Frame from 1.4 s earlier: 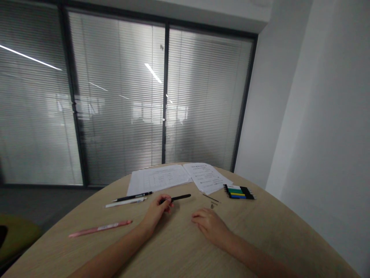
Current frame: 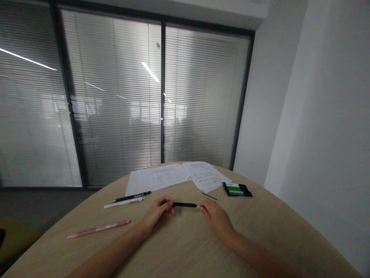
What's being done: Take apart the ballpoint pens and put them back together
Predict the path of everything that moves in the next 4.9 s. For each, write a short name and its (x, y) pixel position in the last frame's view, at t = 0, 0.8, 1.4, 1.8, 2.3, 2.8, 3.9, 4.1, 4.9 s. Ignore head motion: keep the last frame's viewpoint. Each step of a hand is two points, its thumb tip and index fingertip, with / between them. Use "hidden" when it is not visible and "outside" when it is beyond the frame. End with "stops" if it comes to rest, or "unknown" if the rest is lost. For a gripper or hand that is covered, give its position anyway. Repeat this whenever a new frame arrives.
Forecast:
black ballpoint pen barrel: (180, 205) (184, 211) (185, 213) (185, 213) (185, 213) (185, 212) (175, 198) (176, 200) (171, 200)
thin ink refill: (209, 196) (209, 196) (209, 196) (209, 196) (209, 196) (209, 196) (209, 196) (209, 196) (203, 200)
left hand: (174, 203)/(173, 203) (180, 223)/(184, 218) (180, 221)/(186, 218) (180, 220)/(186, 216) (180, 221)/(186, 218) (181, 220)/(186, 220) (178, 207)/(177, 205) (177, 208)/(177, 206) (163, 203)/(168, 201)
right hand: (202, 206)/(199, 209) (206, 204)/(200, 204) (206, 204)/(200, 204) (206, 204)/(199, 202) (204, 203)/(201, 200) (204, 203)/(202, 203) (221, 194)/(216, 190) (218, 199)/(215, 199) (214, 197)/(213, 200)

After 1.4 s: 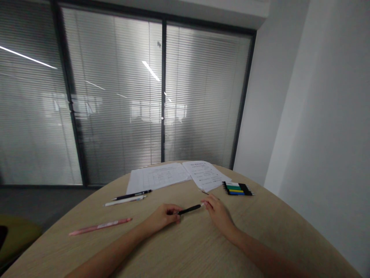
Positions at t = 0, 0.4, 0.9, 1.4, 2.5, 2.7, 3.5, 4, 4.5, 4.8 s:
black ballpoint pen barrel: (185, 211) (185, 211) (185, 211) (185, 211) (176, 197) (176, 198) (171, 198) (174, 201) stops
left hand: (180, 219)/(186, 216) (181, 218)/(186, 215) (180, 219)/(187, 216) (181, 218)/(186, 218) (179, 205)/(177, 204) (177, 207)/(177, 204) (164, 201)/(169, 199) (166, 203)/(172, 202) stops
right hand: (206, 202)/(200, 203) (206, 203)/(199, 201) (204, 201)/(202, 198) (204, 201)/(202, 201) (221, 193)/(216, 189) (218, 198)/(215, 198) (214, 196)/(213, 199) stops

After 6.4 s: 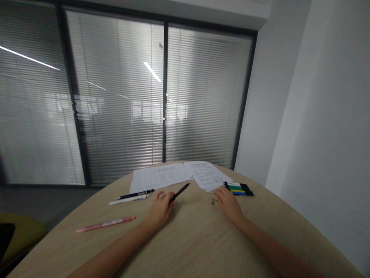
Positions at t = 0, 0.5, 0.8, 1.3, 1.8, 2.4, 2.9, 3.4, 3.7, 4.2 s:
black ballpoint pen barrel: (177, 195) (180, 202) (182, 203) (184, 205) (185, 206) (184, 206) (184, 205) (185, 206) (187, 208) (188, 210)
thin ink refill: (190, 182) (197, 200) (199, 200) (201, 202) (202, 203) (202, 203) (201, 203) (202, 205) (204, 205) hidden
small metal spring: (215, 200) (210, 202) (206, 204) (207, 201) (207, 202) (206, 202) (206, 202) (206, 204) (206, 205) (205, 208)
left hand: (172, 201)/(176, 198) (172, 204)/(177, 203) (172, 206)/(178, 204) (175, 208)/(180, 206) (175, 208)/(181, 207) (175, 208)/(181, 207) (175, 207)/(180, 206) (175, 208)/(181, 207) (176, 211)/(182, 209) (178, 211)/(183, 211)
right hand: (219, 196)/(213, 194) (218, 195)/(216, 198) (210, 203)/(208, 206) (212, 201)/(209, 203) (212, 202)/(209, 204) (212, 202)/(209, 205) (212, 202)/(210, 205) (210, 204)/(208, 206) (209, 205)/(206, 208) (207, 209)/(205, 211)

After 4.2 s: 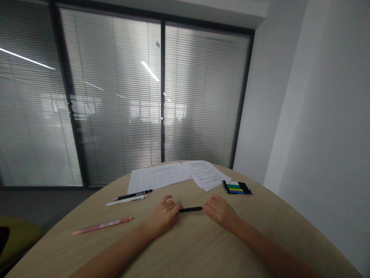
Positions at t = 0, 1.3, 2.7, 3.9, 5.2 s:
black ballpoint pen barrel: (186, 210) (182, 203) (184, 209) (185, 210) (186, 211)
small metal spring: (203, 208) (199, 198) (201, 206) hidden hidden
right hand: (206, 208)/(204, 211) (209, 201)/(206, 201) (202, 209)/(202, 203) (200, 210)/(201, 206) (201, 206)/(200, 210)

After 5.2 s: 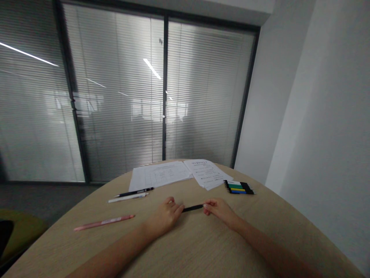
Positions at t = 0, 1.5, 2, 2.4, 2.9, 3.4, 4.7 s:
right hand: (202, 205)/(202, 209) (203, 203)/(200, 198) (202, 205)/(202, 203) (202, 205)/(203, 205) (202, 203)/(205, 212) (202, 208)/(203, 206) (201, 204)/(203, 211)

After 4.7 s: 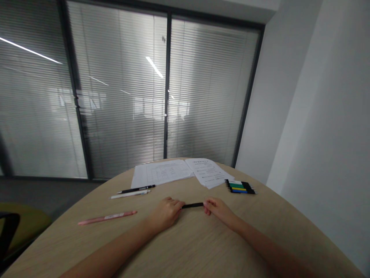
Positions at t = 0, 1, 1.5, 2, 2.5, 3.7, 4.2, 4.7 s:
black ballpoint pen barrel: (188, 205) (187, 205) (188, 206) (188, 206) (188, 206) (192, 203) (191, 203) (204, 202)
silver cone pen tip: (205, 204) (205, 204) (205, 203) (205, 205) (205, 205) (211, 197) (202, 200) (192, 204)
left hand: (180, 210)/(184, 208) (179, 209)/(184, 208) (180, 210)/(184, 208) (180, 210)/(185, 208) (180, 210)/(185, 208) (180, 208)/(182, 206) (181, 207)/(182, 207) (187, 213)/(190, 204)
right hand: (202, 202)/(204, 209) (203, 204)/(204, 203) (203, 200)/(204, 208) (203, 202)/(206, 211) (203, 203)/(204, 207) (209, 197)/(208, 196) (207, 204)/(202, 200) (204, 204)/(198, 202)

